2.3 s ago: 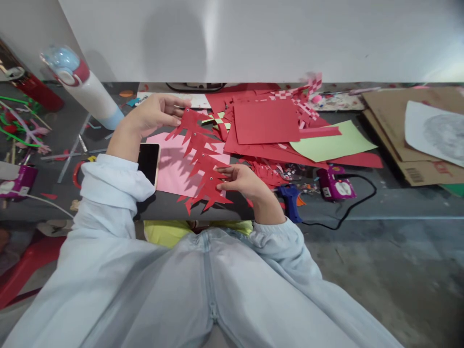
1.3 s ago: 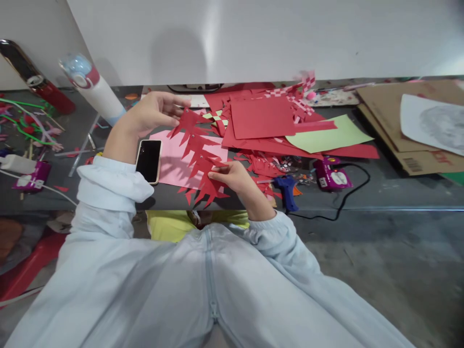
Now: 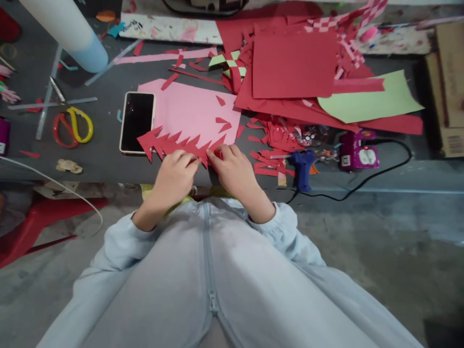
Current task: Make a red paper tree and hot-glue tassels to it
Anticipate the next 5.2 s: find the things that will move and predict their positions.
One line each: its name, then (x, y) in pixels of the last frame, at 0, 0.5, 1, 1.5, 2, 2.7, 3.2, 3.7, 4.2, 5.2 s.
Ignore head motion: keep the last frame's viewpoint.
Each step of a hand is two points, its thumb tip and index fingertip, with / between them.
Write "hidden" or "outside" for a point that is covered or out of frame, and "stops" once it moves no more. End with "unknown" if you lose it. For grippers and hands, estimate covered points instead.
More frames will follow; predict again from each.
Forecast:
red paper tree cutout: (181, 146) (180, 149) (181, 148) (181, 147) (185, 149) (185, 153) (185, 153) (185, 154) (186, 153) (203, 110)
left hand: (192, 171)/(202, 162) (204, 168)/(208, 157) (205, 165)/(206, 152) (203, 161)/(206, 151) (184, 162)/(189, 147) (133, 153)/(133, 136) (134, 152)/(135, 140) (135, 149)/(136, 141) (139, 147)/(142, 136) (185, 51)/(184, 54)
right hand: (218, 162)/(207, 151) (218, 163)/(208, 152) (219, 163)/(208, 153) (219, 164)/(208, 153) (220, 165)/(208, 155) (225, 167)/(213, 160) (226, 171)/(215, 164) (225, 172)/(215, 165) (232, 174)/(219, 175) (219, 157)/(219, 152)

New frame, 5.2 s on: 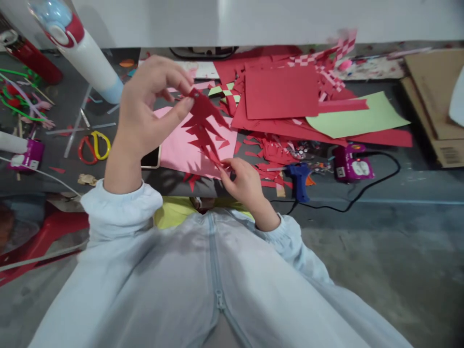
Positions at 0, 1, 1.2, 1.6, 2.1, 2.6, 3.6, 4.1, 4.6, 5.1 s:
red paper tree cutout: (205, 130) (213, 88) (206, 106) (206, 125) (202, 144) (213, 156) stops
rectangular red paper sheet: (281, 93) (281, 93) (281, 93) (281, 93) (281, 93) (284, 85) (293, 47) (278, 52) (273, 59) (271, 59)
long red paper offcuts: (279, 129) (279, 129) (279, 129) (279, 129) (279, 129) (279, 129) (279, 129) (279, 129) (279, 129) (297, 113)
left hand: (188, 96)/(188, 96) (211, 19)/(215, 14) (185, 63)/(186, 58) (182, 96)/(183, 94) (186, 96)/(190, 96) (239, 112)/(245, 107) (277, 24)/(288, 5) (260, 26)/(259, 12) (246, 80)/(245, 74) (272, 127)/(273, 130)
right hand: (221, 170)/(221, 165) (229, 148)/(229, 147) (243, 152)/(237, 150) (246, 157)/(240, 156) (193, 186)/(202, 179) (266, 161)/(259, 158) (302, 164)/(289, 162) (297, 166)/(287, 165) (299, 167)/(288, 166) (306, 172)/(294, 173)

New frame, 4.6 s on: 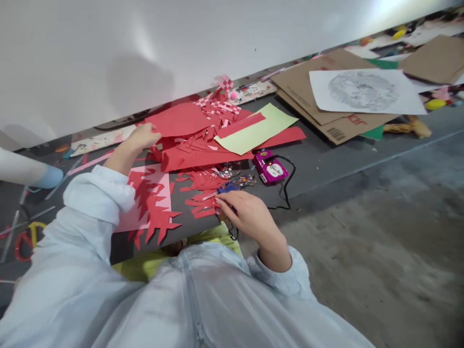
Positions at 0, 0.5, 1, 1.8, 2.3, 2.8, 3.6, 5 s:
long red paper offcuts: (204, 155) (209, 151) (213, 141) (214, 133) (214, 135) (215, 136) (201, 159) (201, 159)
light blue tassel: hidden hidden hidden hidden hidden (229, 158) (190, 182) (139, 226)
left hand: (161, 141)/(161, 136) (195, 170)/(201, 168) (195, 154)/(198, 149) (189, 144)/(199, 139) (191, 147)/(198, 144) (192, 151)/(198, 146) (185, 195)/(185, 169) (112, 241)/(124, 243)
right hand: (219, 202)/(216, 200) (226, 205)/(223, 206) (239, 182)/(238, 184) (231, 159)/(227, 159) (228, 153)/(227, 152) (235, 153)/(235, 150) (198, 186)/(200, 184) (141, 228)/(144, 226)

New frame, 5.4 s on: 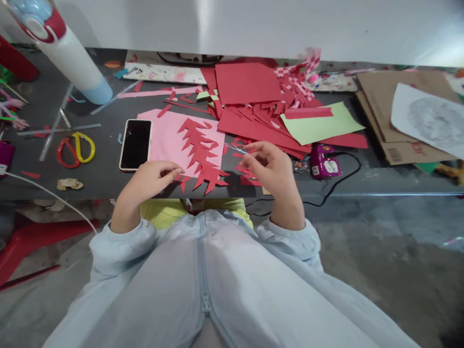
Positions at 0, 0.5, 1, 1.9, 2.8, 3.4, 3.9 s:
light blue tassel: (239, 151) (234, 165) (237, 168) (230, 171) (228, 176) stops
left hand: (182, 172)/(182, 178) (202, 180)/(196, 185) (204, 172)/(198, 177) (220, 172)/(221, 167) (223, 175)/(223, 175) (222, 177)/(221, 180) (223, 179)/(220, 182)
right hand: (243, 158)/(241, 152) (235, 168)/(234, 166) (240, 171)/(239, 170) (236, 174)/(232, 173) (233, 178)/(229, 177) (229, 183)/(227, 182) (228, 182)/(225, 184)

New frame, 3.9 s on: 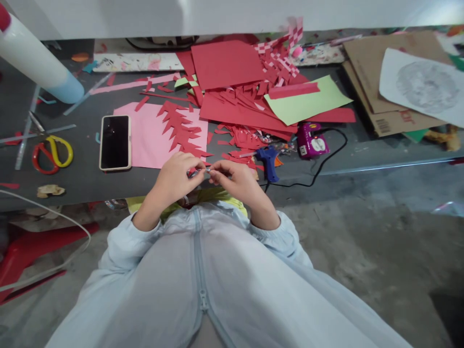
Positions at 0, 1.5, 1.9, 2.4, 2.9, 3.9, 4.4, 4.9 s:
light blue tassel: (208, 169) hidden (201, 164) (199, 164) (199, 166) (209, 166) (236, 179) (241, 182)
left hand: (204, 171)/(203, 174) (189, 159)/(190, 163) (196, 163)/(196, 168) (189, 162)/(190, 166) (188, 163)/(187, 167) (201, 163)/(200, 168) (224, 172)/(224, 176) (231, 177)/(231, 181)
right hand: (211, 174)/(208, 175) (222, 166)/(213, 166) (197, 168)/(195, 169) (201, 170)/(201, 178) (201, 171)/(203, 179) (214, 173)/(209, 178) (274, 160)/(273, 158) (263, 162)/(275, 162)

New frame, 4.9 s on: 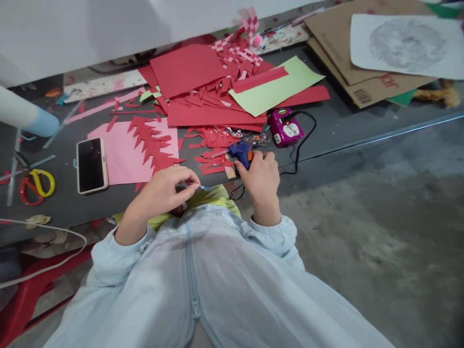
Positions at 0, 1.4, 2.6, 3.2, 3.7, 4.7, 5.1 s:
light blue tassel: (205, 189) (193, 202) (176, 201) (180, 192) stops
blue hot glue gun: (241, 153) (233, 162) (226, 161) (210, 172) (201, 172) (192, 172) (190, 173)
left hand: (195, 186)/(197, 189) (184, 204)/(188, 207) (175, 195)/(180, 196) (168, 169)/(171, 173) (169, 169)/(169, 172) (168, 186)/(172, 190) (167, 187)/(172, 190)
right hand: (237, 161)/(251, 158) (230, 174)/(233, 171) (224, 174)/(224, 178) (210, 182)/(210, 188) (201, 183)/(204, 188) (195, 182)/(206, 196) (194, 185)/(206, 198)

